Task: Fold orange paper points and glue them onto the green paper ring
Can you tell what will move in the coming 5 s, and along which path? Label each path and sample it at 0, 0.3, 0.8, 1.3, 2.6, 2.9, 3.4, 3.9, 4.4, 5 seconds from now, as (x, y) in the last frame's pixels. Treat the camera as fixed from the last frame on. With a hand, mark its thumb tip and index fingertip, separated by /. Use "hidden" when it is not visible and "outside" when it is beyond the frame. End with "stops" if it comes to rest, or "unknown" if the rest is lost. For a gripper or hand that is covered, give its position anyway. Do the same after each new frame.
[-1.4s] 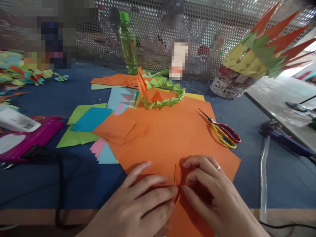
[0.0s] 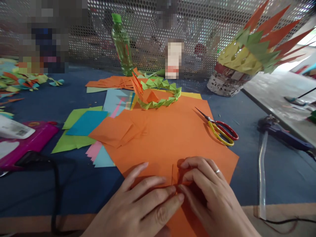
folded orange paper point: (175, 180) (175, 180) (178, 177) (181, 177) (175, 191) (177, 187) (175, 188) (180, 191) (181, 190) (182, 188)
left hand: (171, 220)/(180, 198) (171, 218)/(180, 199) (174, 215)/(179, 200) (170, 216)/(179, 198) (158, 192)/(165, 182) (153, 218)/(177, 203) (174, 212)/(180, 197) (170, 202)/(180, 196) (171, 196)/(183, 199) (168, 192)/(172, 201)
right hand: (186, 185)/(185, 189) (186, 183)/(187, 187) (194, 175)/(187, 164) (179, 182)/(183, 162) (195, 191)/(192, 192) (197, 203)/(182, 190) (189, 200)/(178, 191) (196, 201)/(190, 203) (196, 201)/(195, 210) (197, 200)/(193, 200)

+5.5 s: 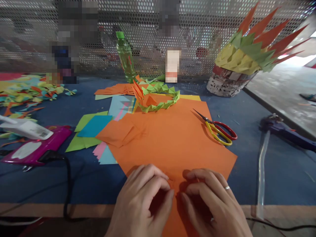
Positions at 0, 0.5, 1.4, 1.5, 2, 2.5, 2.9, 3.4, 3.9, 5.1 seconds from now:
folded orange paper point: (177, 185) (177, 184) (174, 183) (175, 183) (175, 184) (174, 185) (177, 185) (169, 180) (174, 181) (175, 186)
left hand: (165, 187)/(166, 197) (165, 185)/(166, 195) (162, 181)/(165, 158) (162, 180)/(166, 158) (162, 182)/(166, 158) (152, 188)/(165, 166) (175, 222)/(182, 199) (173, 229)/(173, 204) (167, 219)/(170, 195) (155, 215)/(168, 200)
right hand: (189, 193)/(187, 194) (188, 192)/(187, 192) (192, 192)/(189, 181) (193, 192)/(190, 182) (193, 194)/(189, 181) (193, 195)/(188, 183) (197, 191)/(189, 182) (179, 177)/(173, 169) (188, 199)/(178, 197) (181, 195)/(179, 200)

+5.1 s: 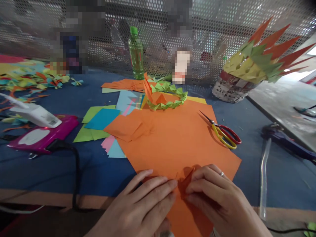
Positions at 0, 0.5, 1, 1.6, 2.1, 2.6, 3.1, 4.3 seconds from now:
left hand: (166, 209)/(176, 196) (160, 201)/(173, 196) (160, 199)/(170, 197) (164, 196)/(171, 202) (162, 196)/(174, 193) (168, 197)/(176, 198) (173, 201)/(175, 202) (171, 184)/(180, 174)
right hand: (189, 192)/(187, 197) (188, 193)/(185, 195) (188, 190)/(188, 193) (186, 188)/(189, 192) (185, 190)/(189, 194) (186, 186)/(191, 183) (194, 184)/(192, 184) (196, 190)/(187, 198)

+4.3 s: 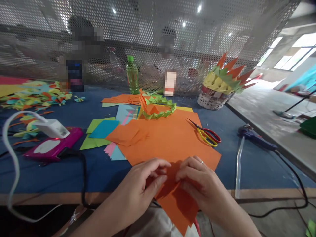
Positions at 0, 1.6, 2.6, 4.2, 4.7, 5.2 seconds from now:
folded orange paper point: (172, 174) (181, 183) (168, 177) (155, 162) (167, 173) (182, 131)
blue hot glue gun: (254, 138) (254, 138) (253, 137) hidden hidden (249, 148)
left hand: (164, 175)/(171, 168) (193, 189)/(184, 193) (176, 177)/(168, 181) (154, 166)/(158, 163) (169, 172)/(165, 183) (188, 130)/(185, 131)
right hand: (185, 179)/(177, 185) (184, 201)/(191, 209) (257, 141)/(258, 135) unknown

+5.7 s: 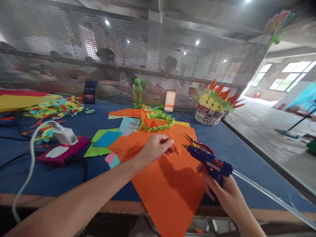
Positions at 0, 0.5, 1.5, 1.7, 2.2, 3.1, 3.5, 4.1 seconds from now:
folded orange paper point: (175, 145) (175, 146) (175, 147) (175, 146) (176, 146) (174, 143) (171, 140) (171, 138)
blue hot glue gun: (211, 163) (206, 167) stops
left hand: (177, 141)/(175, 142) (176, 143)/(171, 151) (174, 145)/(170, 154) (174, 145)/(170, 153) (175, 145)/(170, 153) (173, 142)/(169, 150) (171, 138)/(168, 146) (170, 135)/(171, 143)
right hand: (202, 170)/(197, 171) (197, 177)/(196, 181) (197, 177)/(198, 183) (197, 176)/(197, 180) (197, 177)/(199, 184) (198, 178)/(200, 184) (198, 178)/(205, 190) (198, 178)/(201, 186)

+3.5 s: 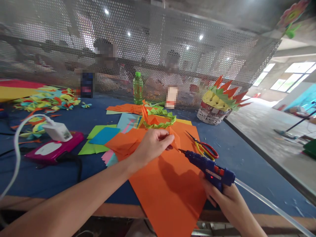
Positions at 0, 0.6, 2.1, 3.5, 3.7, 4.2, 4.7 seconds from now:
folded orange paper point: (174, 140) (173, 137) (174, 138) (184, 151) (193, 146) (204, 147) (223, 185)
blue hot glue gun: (212, 169) (213, 169) (253, 151) (253, 155) stops
green paper ring with orange points: (159, 118) (159, 118) (159, 118) (159, 118) (159, 118) (163, 119) (175, 155)
left hand: (174, 137)/(170, 146) (173, 134)/(174, 143) (175, 136)/(171, 145) (178, 142)/(176, 141) (166, 123)/(167, 115) (161, 125)/(161, 120) (147, 171)/(152, 174)
right hand: (201, 180)/(207, 192) (201, 181)/(203, 189) (252, 156)/(253, 152) (184, 152)/(187, 153) (192, 147)/(197, 150) (205, 145)/(203, 150) (227, 189)/(216, 183)

